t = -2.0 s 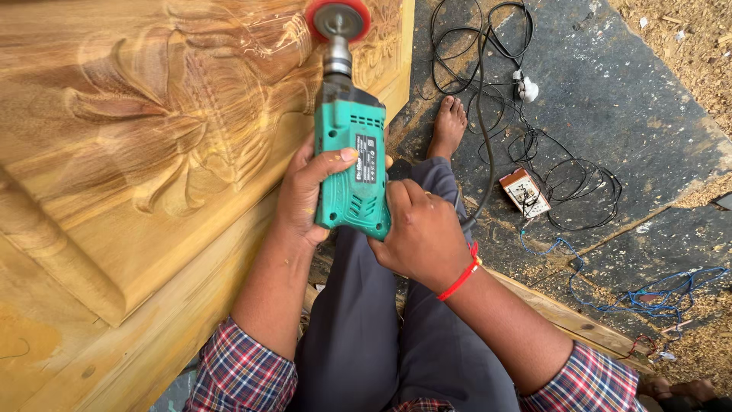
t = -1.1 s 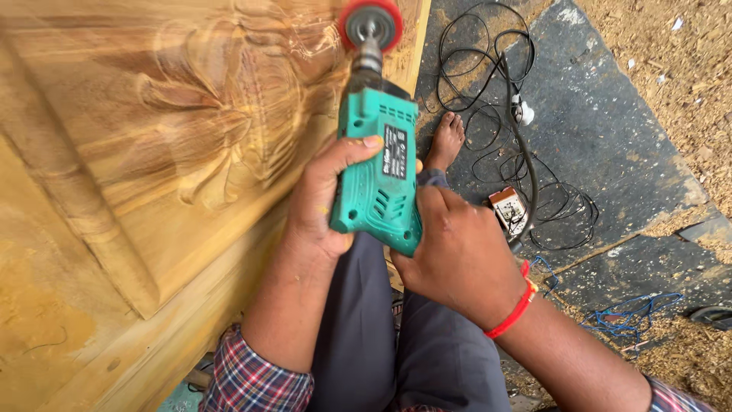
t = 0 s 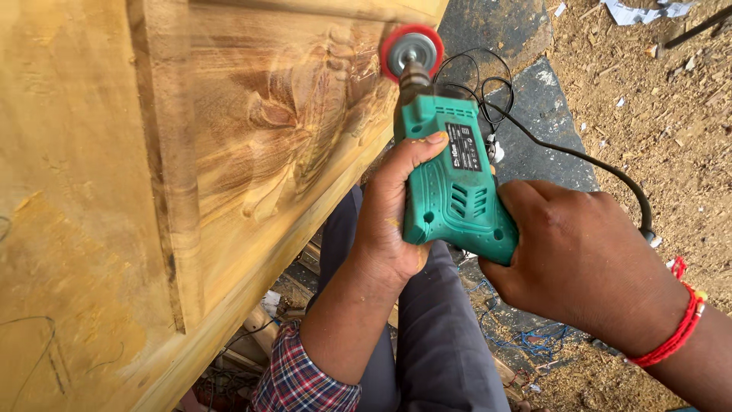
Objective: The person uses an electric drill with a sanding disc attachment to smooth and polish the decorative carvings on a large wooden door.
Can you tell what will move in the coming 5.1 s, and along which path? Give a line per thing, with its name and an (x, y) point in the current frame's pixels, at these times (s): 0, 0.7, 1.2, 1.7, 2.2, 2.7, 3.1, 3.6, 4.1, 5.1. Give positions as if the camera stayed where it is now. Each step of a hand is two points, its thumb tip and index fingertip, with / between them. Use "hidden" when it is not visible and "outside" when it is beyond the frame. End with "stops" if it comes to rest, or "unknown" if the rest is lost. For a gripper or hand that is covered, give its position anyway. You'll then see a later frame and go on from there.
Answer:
teal electric drill with red sanding disc: (445, 153) (456, 146) (462, 135) (461, 130) (470, 130) (473, 131) (465, 149) (487, 191) (493, 195) (479, 191)
left hand: (431, 144)/(458, 138) (440, 130)/(459, 121) (443, 115)/(463, 107) (439, 120)/(457, 108) (449, 122)/(469, 111) (454, 124)/(479, 118) (451, 136)/(476, 129) (499, 186)/(501, 165) (512, 199)/(511, 179) (512, 208)/(486, 166)
right hand: (493, 258)/(525, 231) (519, 244)/(539, 212) (539, 239)/(563, 199) (545, 235)/(569, 195) (548, 232)/(569, 195) (544, 227)/(571, 197) (527, 245)/(554, 216) (508, 278)/(522, 241) (497, 284)/(514, 251) (461, 259)/(482, 235)

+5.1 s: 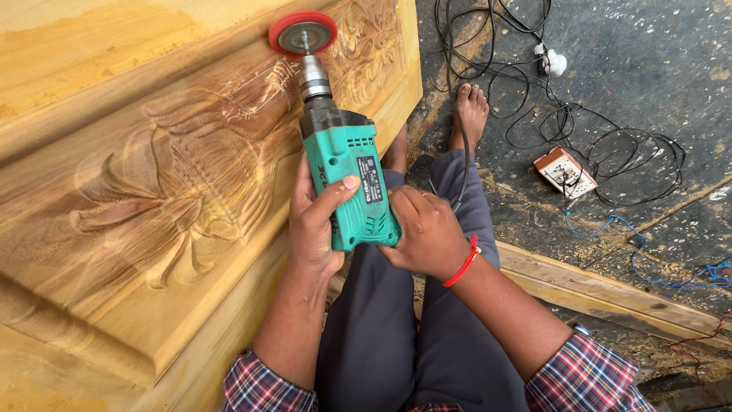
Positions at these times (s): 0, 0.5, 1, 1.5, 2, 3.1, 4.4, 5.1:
teal electric drill with red sanding disc: (344, 167) (343, 194) (328, 202) (322, 186) (343, 204) (348, 210) (332, 213) (346, 159)
left hand: (352, 182)/(336, 140) (353, 214)/(330, 170) (336, 218)/(312, 167) (336, 205)/(307, 160) (357, 215)/(326, 167) (359, 219)/(331, 172) (347, 221)/(308, 173) (360, 173)/(326, 132)
right hand: (380, 237)/(390, 206) (385, 252)/(385, 218) (375, 258)/(374, 222) (368, 253)/(368, 213) (377, 271)/(377, 223) (376, 272)/(379, 234) (363, 275)/(363, 238) (375, 223)/(374, 192)

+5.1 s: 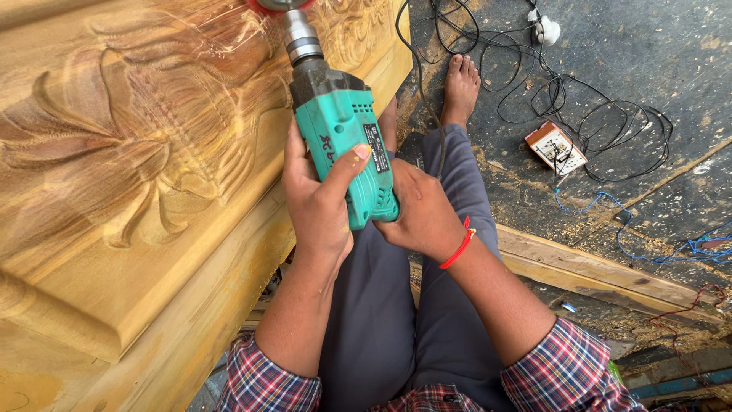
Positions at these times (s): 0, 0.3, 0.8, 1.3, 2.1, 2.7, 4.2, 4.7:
teal electric drill with red sanding disc: (345, 135) (357, 130) (375, 139) (377, 126) (378, 122) (376, 124) (369, 151) (358, 144)
left hand: (362, 150)/(325, 103) (375, 147)/(331, 94) (389, 167)/(351, 110) (392, 167)/(370, 106) (389, 162)/(369, 96) (387, 163)/(370, 101) (384, 186)/(364, 126) (377, 185)/(355, 132)
right hand: (372, 207)/(373, 174) (392, 189)/(391, 160) (415, 171)/(407, 140) (432, 138)/(422, 111) (434, 132)/(424, 109) (428, 146)/(418, 112) (412, 187)/(403, 150) (407, 191)/(400, 158)

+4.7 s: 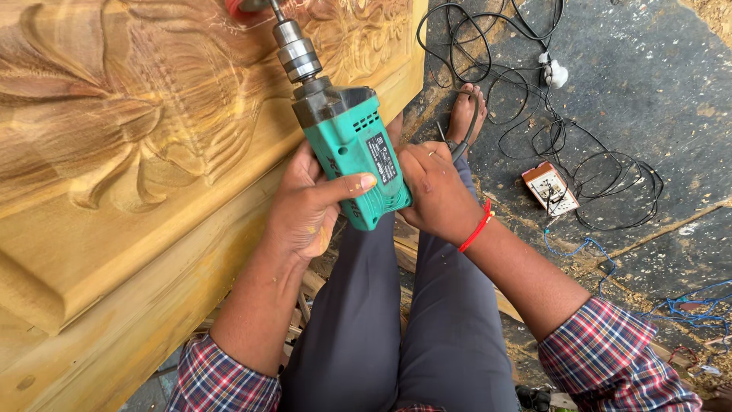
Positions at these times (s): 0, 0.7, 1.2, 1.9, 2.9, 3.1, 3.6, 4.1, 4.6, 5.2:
teal electric drill with red sanding disc: (351, 147) (353, 153) (388, 154) (388, 147) (377, 119) (376, 120) (374, 122) (366, 122) (379, 105) (402, 70)
left hand: (366, 187)/(349, 134) (368, 186)/(355, 141) (390, 181)/(387, 153) (420, 134)/(404, 122) (407, 119)/(387, 92) (402, 122)/(385, 95) (390, 124)/(384, 96) (375, 124)/(374, 101) (399, 98)/(385, 81) (428, 48)/(416, 44)
right hand: (394, 198)/(390, 165) (398, 220)/(398, 182) (405, 227)/(423, 189) (402, 208)/(422, 181) (412, 179)/(417, 149) (411, 180)/(416, 148) (420, 170)/(419, 146) (414, 178)/(413, 157) (416, 177)/(420, 145) (425, 152)/(436, 127)

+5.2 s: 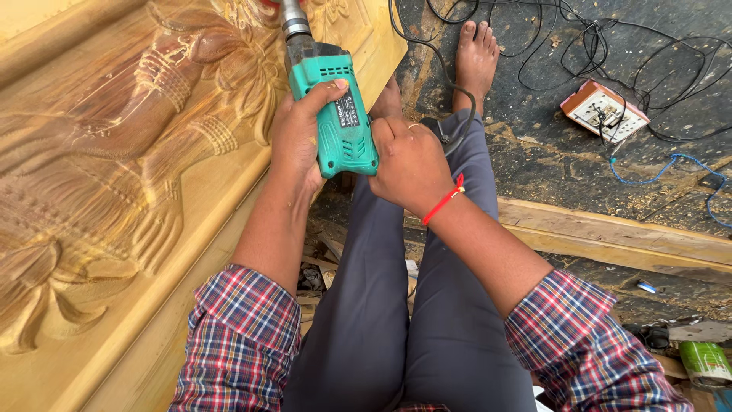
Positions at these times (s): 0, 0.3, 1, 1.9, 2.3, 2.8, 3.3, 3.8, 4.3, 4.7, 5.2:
teal electric drill with red sanding disc: (331, 100) (329, 95) (317, 40) (317, 49) (321, 54) (326, 64) (321, 63) (332, 55) (323, 32) (321, 23) (326, 43)
left hand: (339, 80)/(337, 75) (335, 81)/(344, 81) (301, 53)/(321, 45) (301, 67)/(317, 45) (307, 68)/(323, 49) (309, 73)/(327, 57) (306, 74)/(321, 52) (316, 70)/(330, 49) (307, 50)/(323, 40) (304, 37)/(321, 29) (311, 72)/(327, 47)
right hand: (376, 162)/(377, 139) (382, 169)/(384, 131) (374, 125)/(390, 96) (376, 124)/(386, 99) (377, 127)/(386, 100) (376, 134)/(388, 104) (373, 132)/(379, 101) (378, 133)/(394, 103) (373, 115)/(390, 85) (379, 94)/(383, 37) (385, 113)/(392, 79)

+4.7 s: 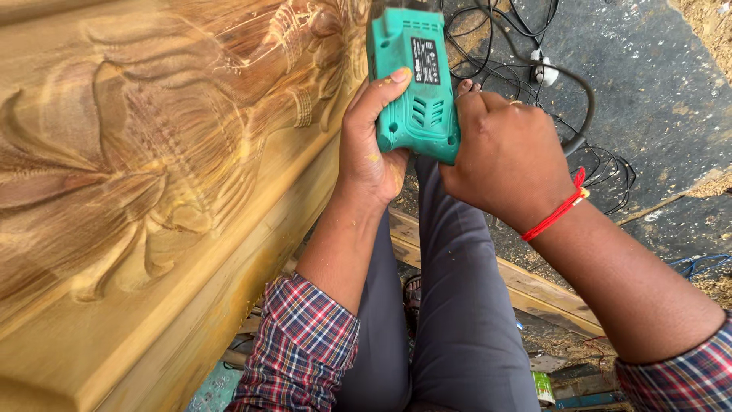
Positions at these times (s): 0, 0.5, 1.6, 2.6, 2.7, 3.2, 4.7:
teal electric drill with red sanding disc: (411, 64) (402, 81) (397, 97) (412, 89) (413, 95) (410, 89) (410, 53)
left hand: (394, 78)/(409, 70) (383, 111)/(400, 83) (376, 127)/(396, 95) (391, 113)/(412, 91) (398, 119)/(416, 92) (395, 119)/(418, 86) (390, 74)/(407, 58)
right hand: (450, 150)/(470, 96) (445, 166)/(465, 137) (445, 173)/(454, 149) (441, 165)/(459, 137) (444, 171)/(459, 143) (448, 167)/(459, 142) (443, 140)/(461, 110)

